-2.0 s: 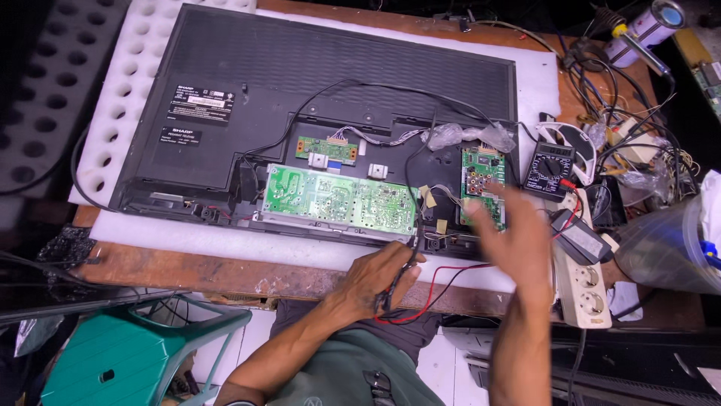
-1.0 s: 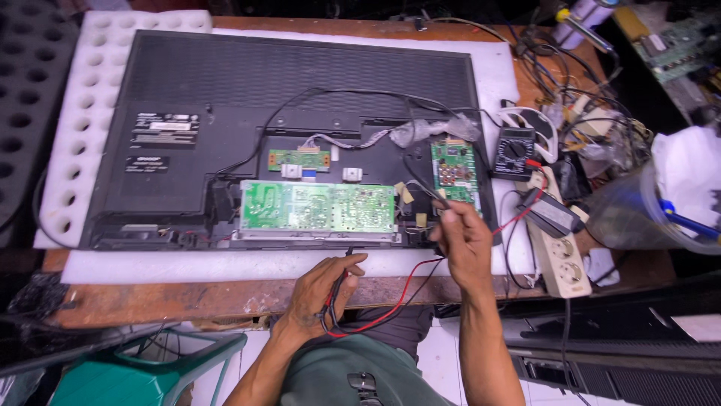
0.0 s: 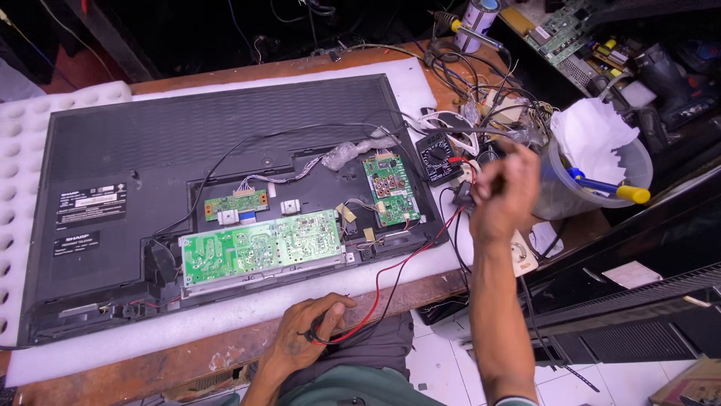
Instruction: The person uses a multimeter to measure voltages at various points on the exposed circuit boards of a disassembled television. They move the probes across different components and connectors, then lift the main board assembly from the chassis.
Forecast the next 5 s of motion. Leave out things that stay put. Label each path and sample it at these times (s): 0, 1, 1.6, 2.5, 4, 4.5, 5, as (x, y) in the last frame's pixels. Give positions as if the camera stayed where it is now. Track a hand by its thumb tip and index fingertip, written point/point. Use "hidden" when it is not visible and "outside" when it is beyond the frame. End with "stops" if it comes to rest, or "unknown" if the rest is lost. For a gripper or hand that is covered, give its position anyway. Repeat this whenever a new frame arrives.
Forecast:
black digital multimeter: (438, 157) (438, 157) (438, 157) (434, 151) (419, 135) (431, 140) (417, 138)
red and black test probes with leads: (319, 327) (308, 332) (308, 329) (327, 328) (319, 327) (273, 338) (245, 332)
black power cord: (332, 124) (300, 123) (315, 117) (297, 120) stops
left hand: (339, 303)/(353, 310) (325, 314)/(341, 315) (326, 310)/(344, 312) (349, 308)/(363, 310) (333, 315)/(346, 307) (291, 326)/(293, 323) (273, 322)/(281, 322)
right hand: (512, 157)/(501, 144) (390, 149)/(396, 135) (414, 125)/(404, 128) (419, 163)/(447, 124) (431, 128)/(436, 103) (494, 118)/(509, 102) (443, 144)/(469, 124)

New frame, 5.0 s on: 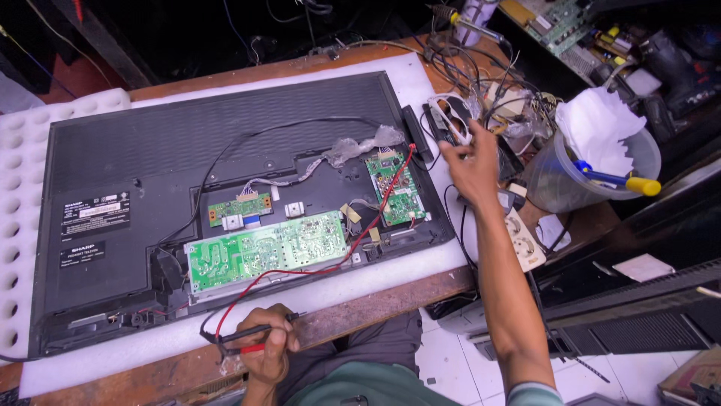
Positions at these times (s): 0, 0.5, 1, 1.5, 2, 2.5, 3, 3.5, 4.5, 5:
black digital multimeter: (417, 135) (420, 122) (410, 155) (276, 375) (278, 334) (302, 334) (284, 339) (300, 336) (282, 332) (275, 342)
red and black test probes with leads: (250, 339) (253, 363) (260, 334) (228, 369) (233, 360) (271, 338) (281, 331) (275, 338) (272, 343) (255, 358)
left hand: (278, 329)/(287, 328) (277, 346)/(284, 351) (254, 347)/(271, 321) (200, 388)/(232, 359) (204, 363)/(226, 325) (237, 340)/(258, 299) (246, 338)/(251, 302) (240, 345)/(246, 303) (235, 352)/(239, 311) (215, 366)/(223, 322)
right hand: (444, 141)/(469, 119) (413, 130)/(438, 142) (427, 180)/(423, 176) (285, 354)/(276, 346) (281, 321)/(282, 306) (299, 314)/(298, 299) (281, 307)/(290, 290) (309, 370)/(286, 308) (292, 349)/(279, 318) (283, 363)/(268, 316)

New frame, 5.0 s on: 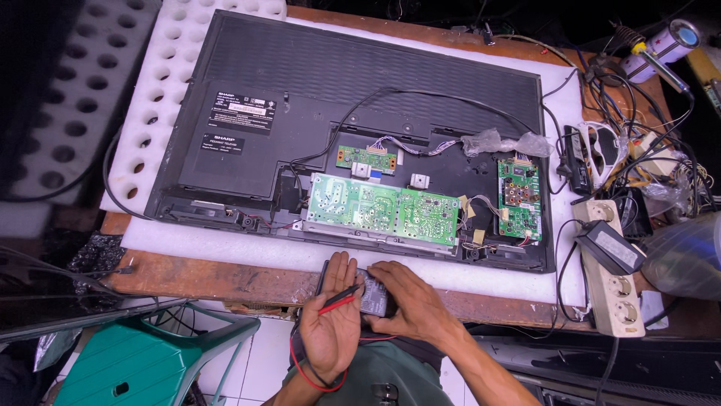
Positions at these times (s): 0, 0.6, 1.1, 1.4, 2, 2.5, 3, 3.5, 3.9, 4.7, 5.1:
black digital multimeter: (367, 294) (400, 299) (647, 231) (622, 176) (602, 182) stops
red and black test probes with leads: (339, 300) (326, 289) (460, 306) (546, 308) (514, 311) (489, 333) stops
left hand: (322, 293)/(336, 257) (303, 289)/(321, 263) (458, 309)/(436, 311) (549, 331)/(532, 322) (496, 326)/(510, 274) (390, 289)/(388, 256) (366, 276)/(354, 241) (369, 277)/(356, 244) (362, 273)/(354, 246) stops
right hand: (368, 317)/(370, 269) (421, 337)/(419, 283) (633, 263)/(679, 240) (607, 200)/(649, 187) (557, 202)/(603, 168) (377, 257)/(376, 187) (373, 252)/(375, 186) (379, 253)/(376, 188) (369, 249)/(369, 181) (408, 181)/(408, 178) (495, 212)/(496, 200)

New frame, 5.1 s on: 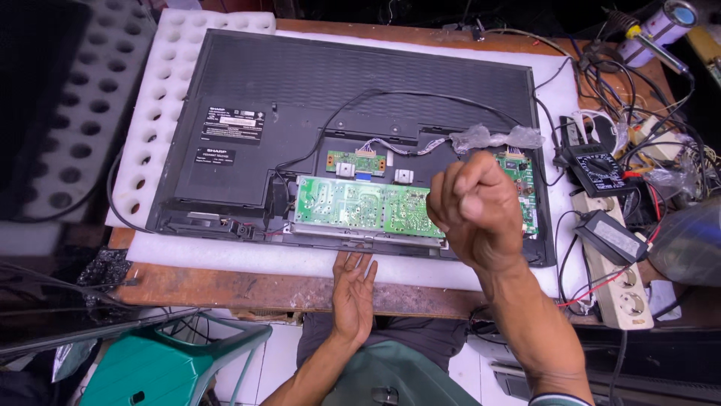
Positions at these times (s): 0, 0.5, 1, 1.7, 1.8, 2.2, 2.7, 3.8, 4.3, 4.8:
flat-screen television with exposed circuit boards: (358, 149) (358, 154) (355, 158) (353, 147) (353, 146) (366, 130) (356, 101) (365, 28) (367, 8) outside
left hand: (354, 270)/(345, 249) (349, 259)/(352, 246) (330, 251)/(348, 247) (310, 248)/(350, 233) (309, 245)/(353, 228) (306, 229)/(355, 204) (299, 187)/(365, 148) (412, 215)/(433, 172) (443, 257)/(448, 244) (442, 259)/(448, 245)
right hand: (461, 204)/(463, 193) (374, 235)/(371, 220) (379, 257)/(385, 179) (390, 243)/(386, 197) (392, 243)/(389, 201) (397, 212)/(400, 178) (402, 162)/(413, 111) (426, 59)/outside (428, 41)/outside (436, 16)/outside

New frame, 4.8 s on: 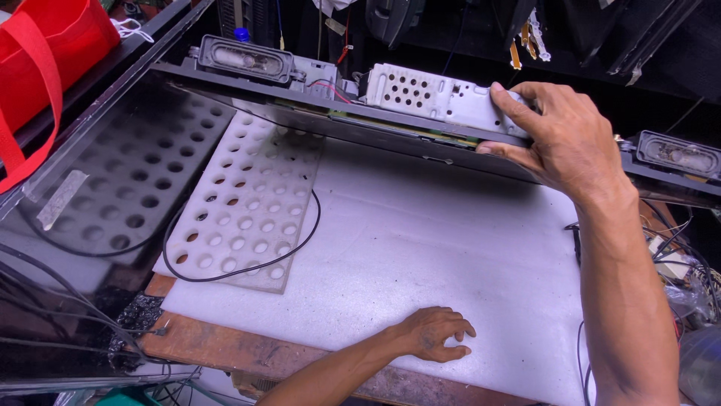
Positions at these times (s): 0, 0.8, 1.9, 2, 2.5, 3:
flat-screen television with exposed circuit boards: (434, 122) (430, 115) (462, 115) (462, 116) (461, 121) (459, 115)
left hand: (466, 352)/(472, 337) (464, 351)/(470, 337) (470, 349)/(474, 335) (474, 345)/(481, 332) (432, 123)/(443, 36) (436, 114)/(432, 51)
right hand: (485, 148)/(494, 88) (491, 140)/(498, 81) (490, 132)/(503, 71) (489, 132)/(502, 72) (485, 132)/(492, 78) (485, 135)/(498, 73)

